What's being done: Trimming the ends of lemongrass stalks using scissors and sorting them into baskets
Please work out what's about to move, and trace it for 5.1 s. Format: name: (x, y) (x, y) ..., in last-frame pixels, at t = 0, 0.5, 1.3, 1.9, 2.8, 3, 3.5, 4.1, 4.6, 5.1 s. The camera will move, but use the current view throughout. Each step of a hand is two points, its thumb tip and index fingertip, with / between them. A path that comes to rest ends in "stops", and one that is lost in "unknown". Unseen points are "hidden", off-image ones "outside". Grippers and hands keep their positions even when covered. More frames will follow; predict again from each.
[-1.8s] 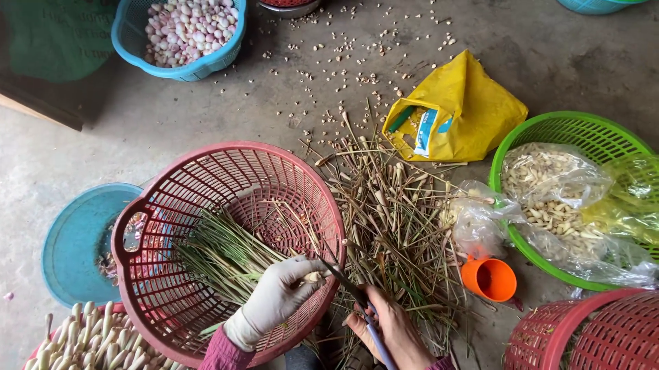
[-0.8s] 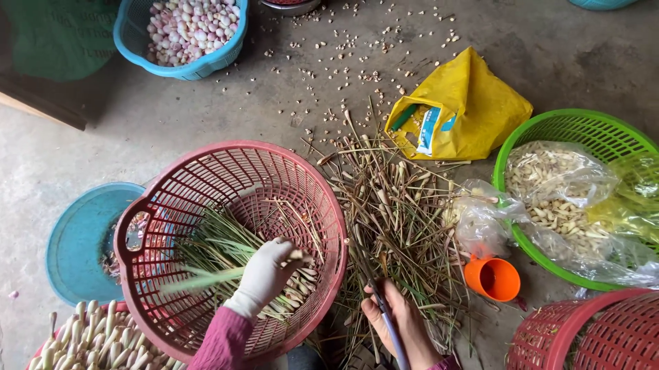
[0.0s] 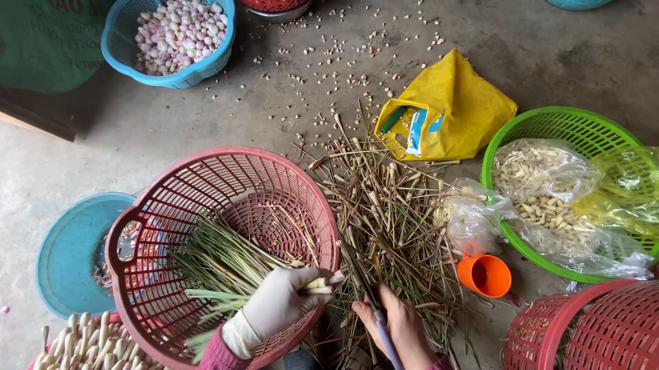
scissors with purple handles: (375, 306) (391, 286) (392, 285) (372, 301) (357, 307) (360, 310) (368, 302) (361, 300) stops
handful of lemongrass stalks: (270, 296) (258, 285) (206, 282) (233, 284) (261, 289) (259, 291) (235, 263) (236, 260) (249, 272) (248, 279)
left hand: (331, 296)/(335, 286) (338, 292)/(331, 282) (279, 267)/(269, 271) (283, 262)/(284, 251) (312, 285)/(329, 268) (325, 292)/(319, 275) (283, 264)/(278, 266) (281, 247)/(285, 237) (299, 270)/(307, 260) (298, 270)/(307, 253)
right hand: (355, 306)/(366, 302) (364, 306)/(371, 287) (378, 297)/(394, 268) (359, 304)/(359, 293) (346, 318)/(348, 304) (345, 317)/(354, 314) (350, 303)/(359, 306) (347, 306)/(353, 298) (354, 303)/(351, 293) (348, 306)/(353, 299)

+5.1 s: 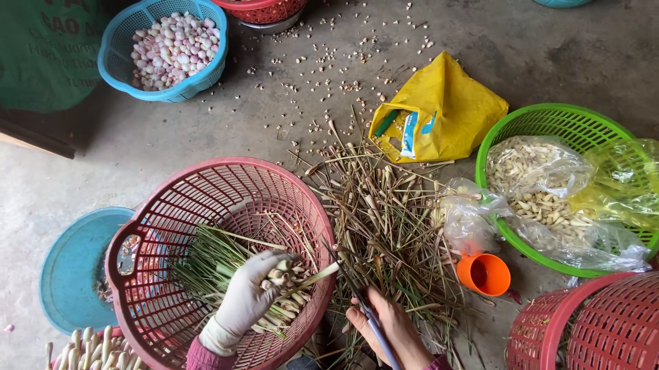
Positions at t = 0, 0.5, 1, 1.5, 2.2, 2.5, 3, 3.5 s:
scissors with purple handles: (362, 300) (357, 313) (358, 315) (371, 297) (357, 302) (355, 302) (365, 306) (372, 304)
handful of lemongrass stalks: (247, 288) (262, 303) (257, 305) (224, 271) (258, 285) (263, 290) (248, 282) (233, 260)
left hand: (296, 276)/(305, 259) (318, 286)/(317, 286) (313, 293)/(321, 282) (278, 262)/(280, 264) (302, 278)/(322, 263) (307, 284)/(322, 266) (294, 272)/(312, 261) (277, 241)/(275, 250)
right hand: (348, 310)/(353, 304) (341, 321)/(353, 317) (343, 320)/(362, 321) (356, 300)/(365, 299) (344, 316)/(351, 296) (341, 319)/(348, 294) (350, 308)/(360, 307) (353, 305)/(364, 302)

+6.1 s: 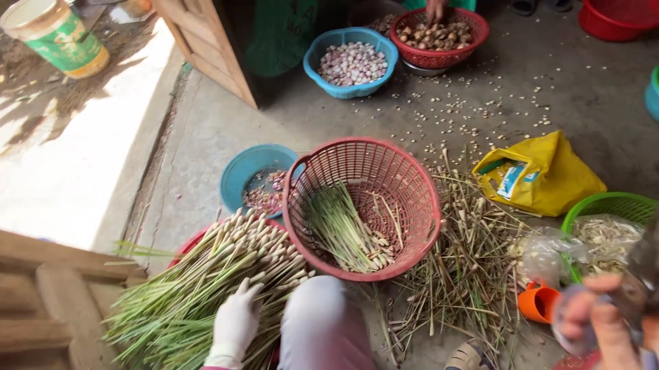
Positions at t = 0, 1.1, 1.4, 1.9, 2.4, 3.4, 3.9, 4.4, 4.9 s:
scissors with purple handles: (618, 303) (525, 222) (514, 231) (511, 241) (495, 242) (464, 236) (477, 241) (477, 235) (467, 235)
handful of lemongrass stalks: hidden hidden hidden hidden hidden (415, 218) (359, 227) (379, 223) (410, 225)
loose bundle of untrimmed lemongrass: (345, 231) (362, 210) (373, 199) (379, 215) stops
left hand: (262, 301)/(264, 284) (375, 252)/(378, 237) (375, 222)/(366, 190) (359, 222)/(376, 214) (380, 211)/(382, 210) (449, 199)/(452, 205) (399, 216)/(397, 221) (415, 213)/(415, 204) (447, 214)/(450, 212)
right hand: (600, 307)/(592, 289) (513, 227)/(507, 222) (501, 232)/(498, 226) (495, 239)/(497, 231) (477, 245)/(483, 233) (451, 241)/(464, 231) (463, 233)/(474, 233) (466, 235)/(479, 226) (453, 239)/(464, 229)

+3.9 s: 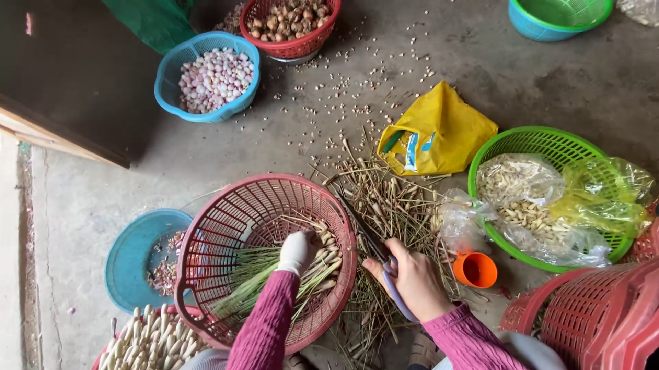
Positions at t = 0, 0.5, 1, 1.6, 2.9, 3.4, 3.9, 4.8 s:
scissors with purple handles: (385, 262) (384, 254) (371, 264) (361, 262) (385, 255) (373, 260) (381, 246) (386, 245)
handful of lemongrass stalks: (280, 269) (297, 259) (308, 282) (330, 277) (296, 267) (304, 281) (309, 274) (286, 266)
left hand: (318, 239)/(319, 244) (330, 232)/(329, 220) (341, 254)/(348, 244) (354, 241)/(326, 241) (330, 222)/(334, 219) (343, 243)/(341, 245) (341, 233)/(342, 226) (330, 260)/(332, 248)
right hand: (366, 263)/(382, 249) (371, 263)/(385, 240) (357, 278)/(368, 255) (341, 270)/(349, 256) (371, 262)/(378, 242) (359, 270)/(370, 261) (357, 263)/(362, 252) (363, 256)/(370, 243)

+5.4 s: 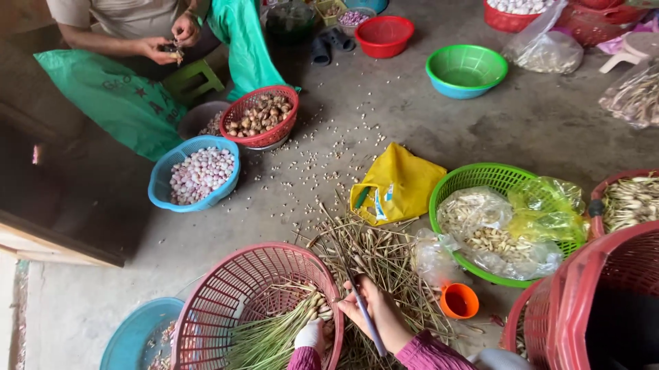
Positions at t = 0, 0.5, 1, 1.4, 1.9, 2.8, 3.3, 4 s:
scissors with purple handles: (356, 296) (357, 293) (345, 302) (351, 297) (345, 299) (343, 304) (356, 309) (347, 305)
handful of lemongrass stalks: (283, 335) (278, 326) (282, 328) (297, 323) (310, 326) (271, 333) (278, 332) (272, 330)
left hand: (326, 330)/(324, 331) (318, 298)/(316, 292) (315, 294)/(320, 287) (313, 283)/(309, 280) (322, 287)/(316, 293) (312, 304)/(318, 299) (317, 309)/(318, 302) (304, 291)/(302, 299)
right hand: (339, 304)/(344, 292) (341, 307)/(347, 296) (336, 321)/(343, 296) (329, 318)/(338, 300) (330, 316)/(334, 304) (334, 326)/(343, 293) (339, 316)/(351, 307) (333, 321)/(337, 313)

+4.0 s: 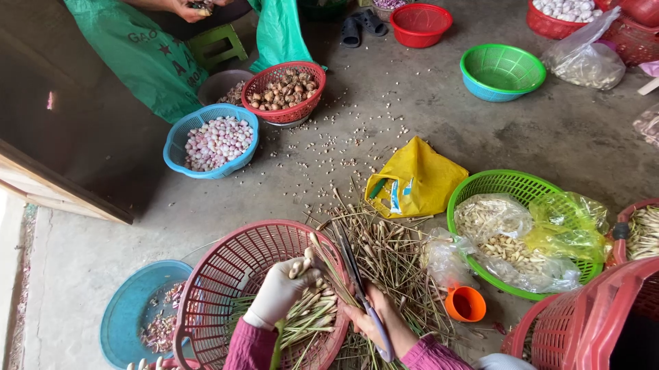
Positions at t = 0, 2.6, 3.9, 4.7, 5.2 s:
scissors with purple handles: (360, 292) (370, 290) (346, 292) (431, 259) (440, 245)
handful of lemongrass stalks: (286, 306) (290, 296) (310, 315) outside outside
left hand: (321, 272)/(319, 280) (319, 279)/(320, 258) (324, 271)/(321, 263) (168, 362)/(182, 347) outside
right hand: (346, 306)/(349, 298) (354, 292)/(367, 286) (332, 314)/(335, 301) (417, 275)/(414, 260) (423, 245)/(424, 236)

